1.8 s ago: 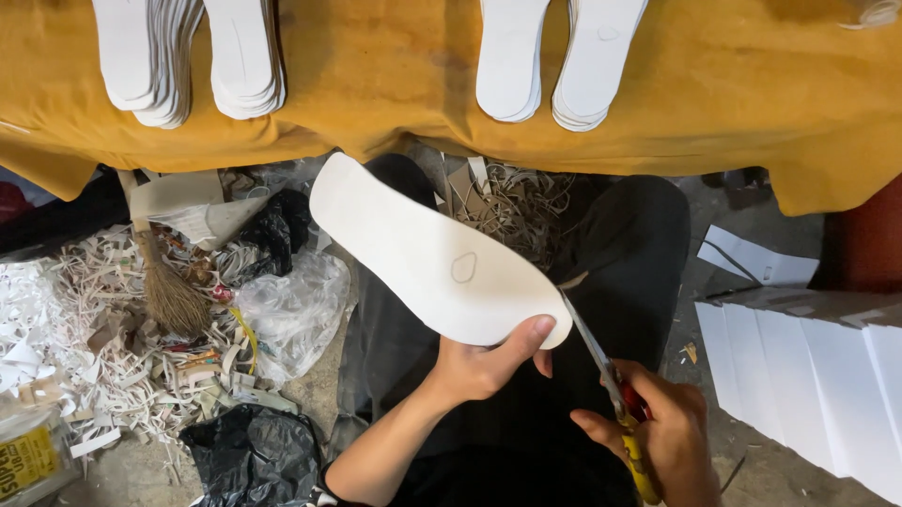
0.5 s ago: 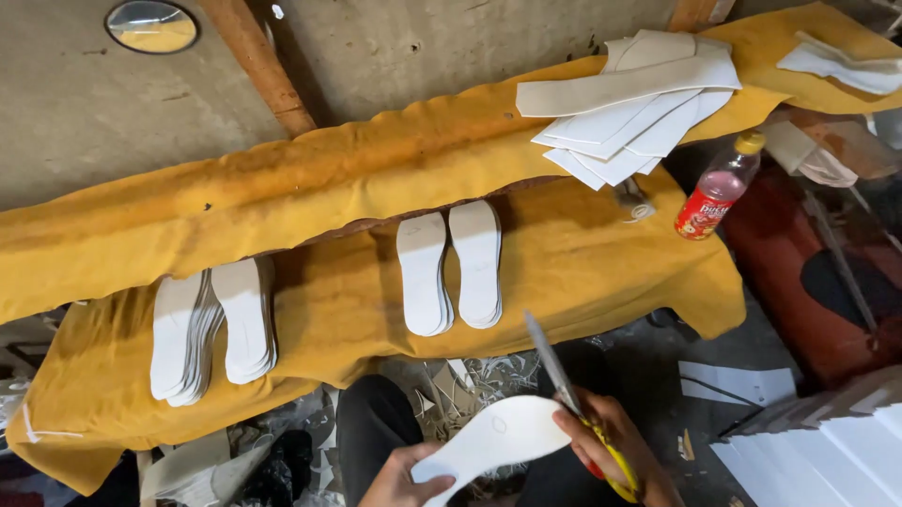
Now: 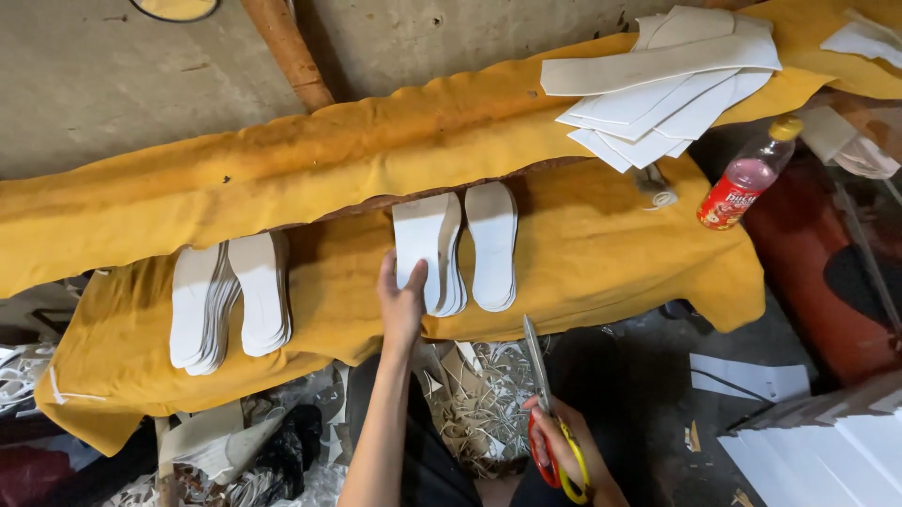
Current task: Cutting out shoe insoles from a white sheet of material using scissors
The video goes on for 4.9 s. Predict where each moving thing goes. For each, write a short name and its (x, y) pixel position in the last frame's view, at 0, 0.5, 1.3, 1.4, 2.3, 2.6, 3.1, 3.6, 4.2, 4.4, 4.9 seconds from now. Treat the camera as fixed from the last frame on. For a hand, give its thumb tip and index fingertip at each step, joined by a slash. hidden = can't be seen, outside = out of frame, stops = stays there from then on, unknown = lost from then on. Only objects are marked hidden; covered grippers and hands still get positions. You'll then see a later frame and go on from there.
cut-out white insole: (420, 253) (439, 246) stops
left hand: (422, 263)/(411, 246) (456, 282)/(421, 262) (466, 290)/(419, 268) (460, 289)/(420, 268) (517, 279)/(476, 247) (506, 284)/(473, 251) (531, 202)/(492, 184) (521, 206)/(502, 185) (532, 225)/(503, 203) (539, 230)/(505, 206) (664, 86)/(661, 95)
right hand: (535, 406)/(525, 410) (535, 402)/(524, 405) (537, 400)/(524, 405) (537, 399)/(524, 405) (534, 398)/(522, 403) (538, 398)/(525, 403) (533, 397)/(523, 405) (530, 395)/(519, 405) (530, 398)/(519, 406) (534, 393)/(522, 403) (546, 389)/(525, 398)

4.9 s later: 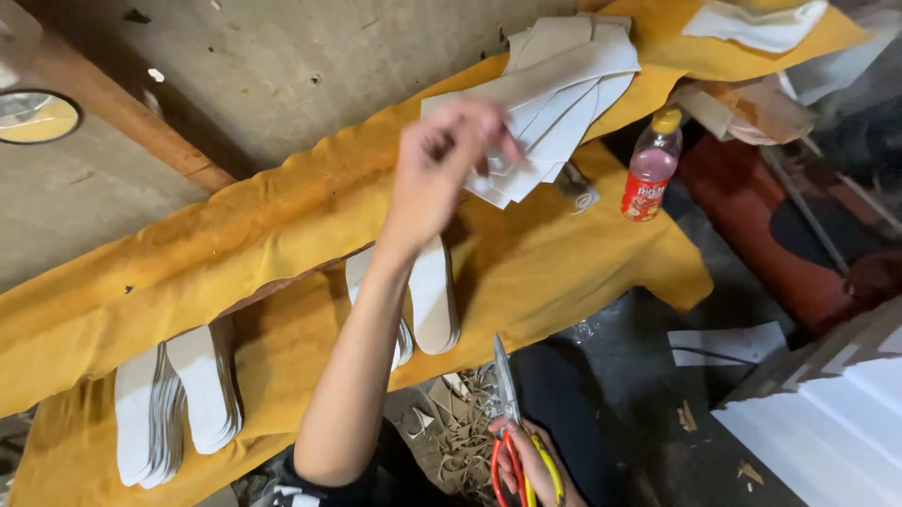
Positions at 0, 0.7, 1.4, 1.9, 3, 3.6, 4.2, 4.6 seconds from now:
scissors with red and yellow handles: (510, 415) (495, 439) (513, 461) outside outside outside outside outside
white sheet with traced insole outline: (543, 79) (509, 28) (485, 498) outside outside outside outside outside
left hand: (496, 129)/(502, 134) (429, 100)/(416, 94) outside outside outside outside outside outside
right hand: (507, 420)/(489, 433) (509, 427)/(470, 433) (507, 480)/(492, 457) outside outside outside outside outside

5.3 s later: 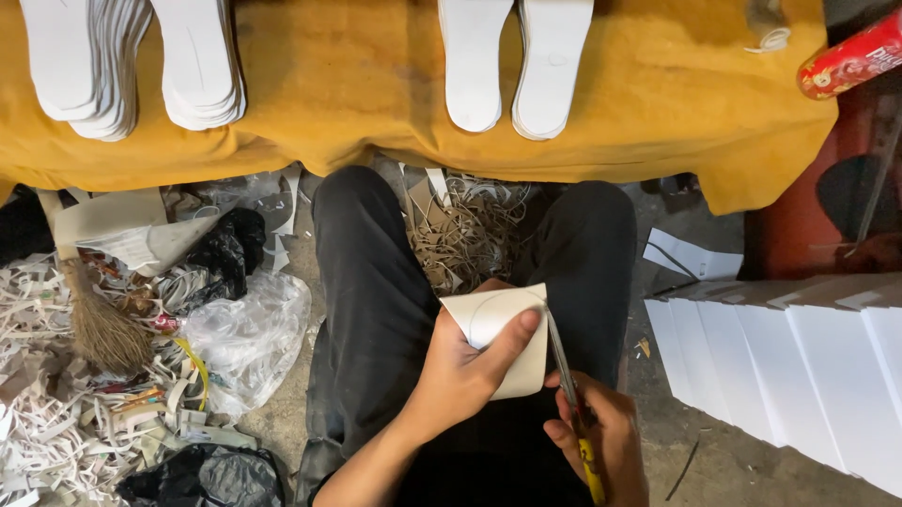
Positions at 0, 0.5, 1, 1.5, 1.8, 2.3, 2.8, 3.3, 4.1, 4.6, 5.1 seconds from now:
scissors with red and yellow handles: (572, 397) (574, 399) (587, 402) (595, 399) (601, 391) (603, 391) (579, 354) (553, 373) stops
white sheet with traced insole outline: (503, 332) (510, 342) (504, 348) (504, 357) (501, 361) (495, 354) (441, 330) (409, 335) (413, 335) (398, 334) (394, 331)
left hand: (533, 313)/(526, 326) (542, 323)/(530, 343) (536, 329)/(512, 356) (539, 340)/(510, 362) (540, 342)/(503, 364) (531, 356)/(513, 359) (421, 347)/(468, 343) (499, 297)/(521, 324) (504, 301)/(520, 338) (505, 300)/(514, 345) (495, 299)/(510, 335)
right hand: (549, 419)/(548, 392) (544, 422)/(550, 382) (553, 419)/(574, 387) (562, 415)/(583, 380) (568, 413)/(595, 372) (571, 408)/(592, 376) (542, 362)/(563, 340) (520, 389)/(537, 363) (524, 391)/(542, 373) stops

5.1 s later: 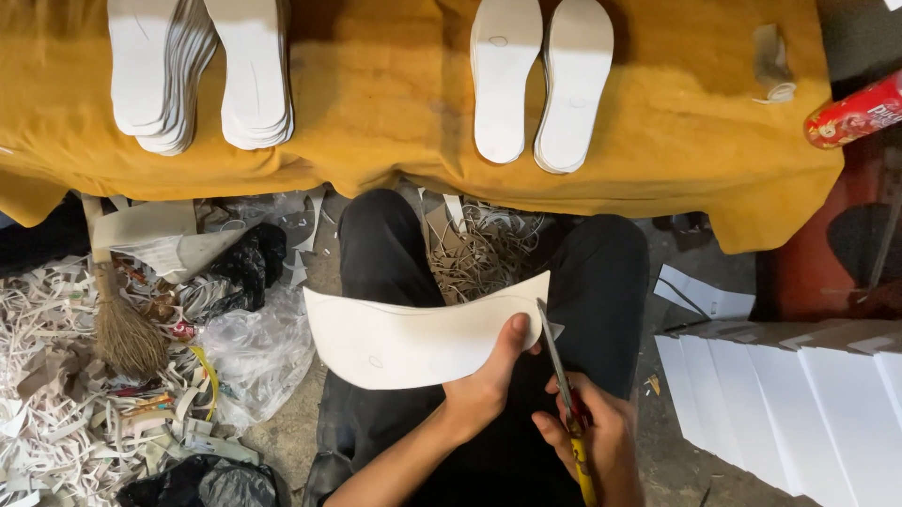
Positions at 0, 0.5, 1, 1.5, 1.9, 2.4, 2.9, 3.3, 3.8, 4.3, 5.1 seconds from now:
scissors with red and yellow handles: (568, 400) (569, 400) (570, 402) (569, 403) (572, 404) (574, 397) (580, 407) (574, 407) (576, 409) (580, 411) (568, 421)
white sheet with traced insole outline: (423, 341) (422, 334) (404, 313) (420, 298) (411, 274) (429, 259) (441, 255) (411, 228) (426, 236) (456, 243) (438, 240)
left hand: (520, 315)/(531, 351) (518, 318)/(530, 332) (526, 325)/(528, 355) (516, 326)/(507, 337) (517, 331)/(505, 337) (522, 341)/(509, 330) (504, 328)/(502, 315) (509, 326)/(511, 323) (510, 328)/(509, 318) (511, 334)/(497, 343) (497, 328)/(477, 368)
right hand: (537, 412)/(551, 396) (536, 413)/(553, 396) (536, 415)/(555, 392) (536, 418)/(554, 395) (539, 422)/(563, 394) (542, 430)/(570, 385) (548, 429)/(580, 390) (541, 433)/(571, 391) (539, 432)/(575, 391) (542, 425)/(573, 396) (530, 433)/(554, 408)

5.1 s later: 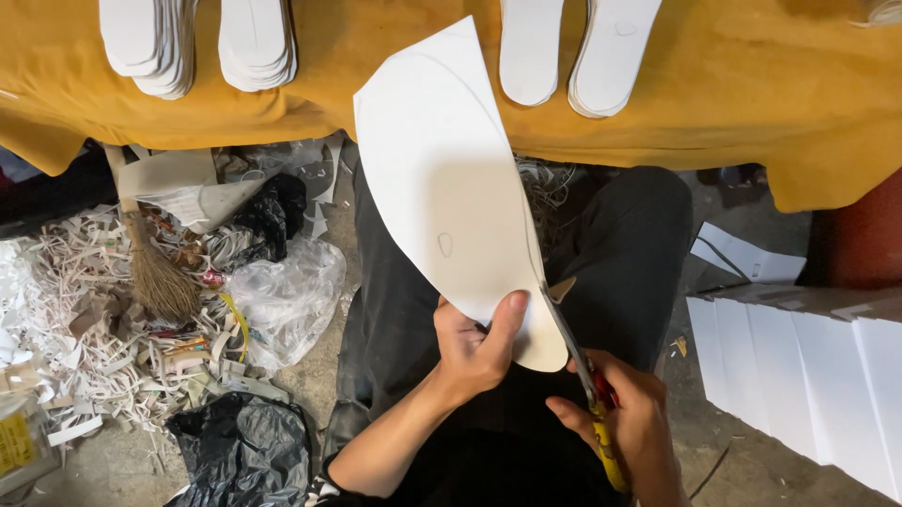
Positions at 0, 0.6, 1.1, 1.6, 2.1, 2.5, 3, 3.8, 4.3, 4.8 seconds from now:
scissors with red and yellow handles: (589, 389) (586, 394) (579, 393) (575, 396) (572, 403) (573, 408) (573, 406) (577, 463) (579, 473) (579, 465)
white sheet with traced insole outline: (454, 194) (460, 210) (464, 199) (459, 224) (456, 225) (457, 234) (468, 227) (462, 258) (476, 272) (488, 271)
left hand: (516, 294)/(493, 335) (521, 304)/(500, 342) (503, 272)/(486, 317) (505, 286)/(484, 339) (513, 288)/(487, 344) (515, 293)/(489, 346) (511, 266)/(494, 303) (510, 286)/(497, 317) (522, 293)/(499, 342) (516, 294)/(484, 334)
right hand: (548, 399)/(576, 374) (544, 399)/(562, 367) (541, 405)/(563, 374) (538, 401)/(554, 366) (532, 401)/(548, 366) (530, 395)/(539, 373) (533, 401)/(550, 367) (515, 375)/(497, 346) (538, 384)/(516, 369) (558, 405)/(531, 399)

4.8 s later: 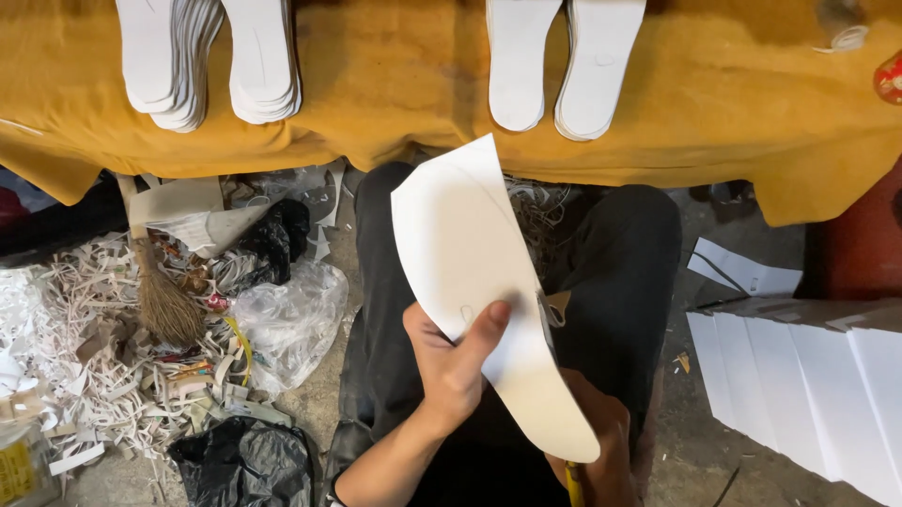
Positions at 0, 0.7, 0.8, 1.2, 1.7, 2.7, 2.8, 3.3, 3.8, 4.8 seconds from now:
scissors with red and yellow handles: (572, 475) (578, 475) (578, 478) (574, 387) (576, 386) (579, 386) (580, 385) (580, 387) (585, 382) (594, 383)
white sheet with traced insole outline: (478, 284) (475, 296) (480, 300) (481, 302) (492, 313) (498, 318) (499, 316) (501, 328) (508, 314) (503, 340)
left hand: (504, 306)/(476, 345) (512, 298)/(497, 318) (521, 304)/(507, 317) (513, 306)/(492, 340) (520, 310)/(503, 347) (523, 317)/(512, 335) (526, 316)/(501, 346) (527, 331)/(493, 364) (531, 304)/(476, 350) (529, 325)/(463, 358)
right hand: (551, 415)/(525, 410) (565, 409)/(544, 393) (567, 398)/(547, 383) (570, 390)/(549, 378) (574, 382)/(554, 370) (564, 384)/(555, 381) (559, 388)/(559, 377) (551, 394)/(563, 384) (554, 407)/(568, 379) (561, 401)/(583, 377)

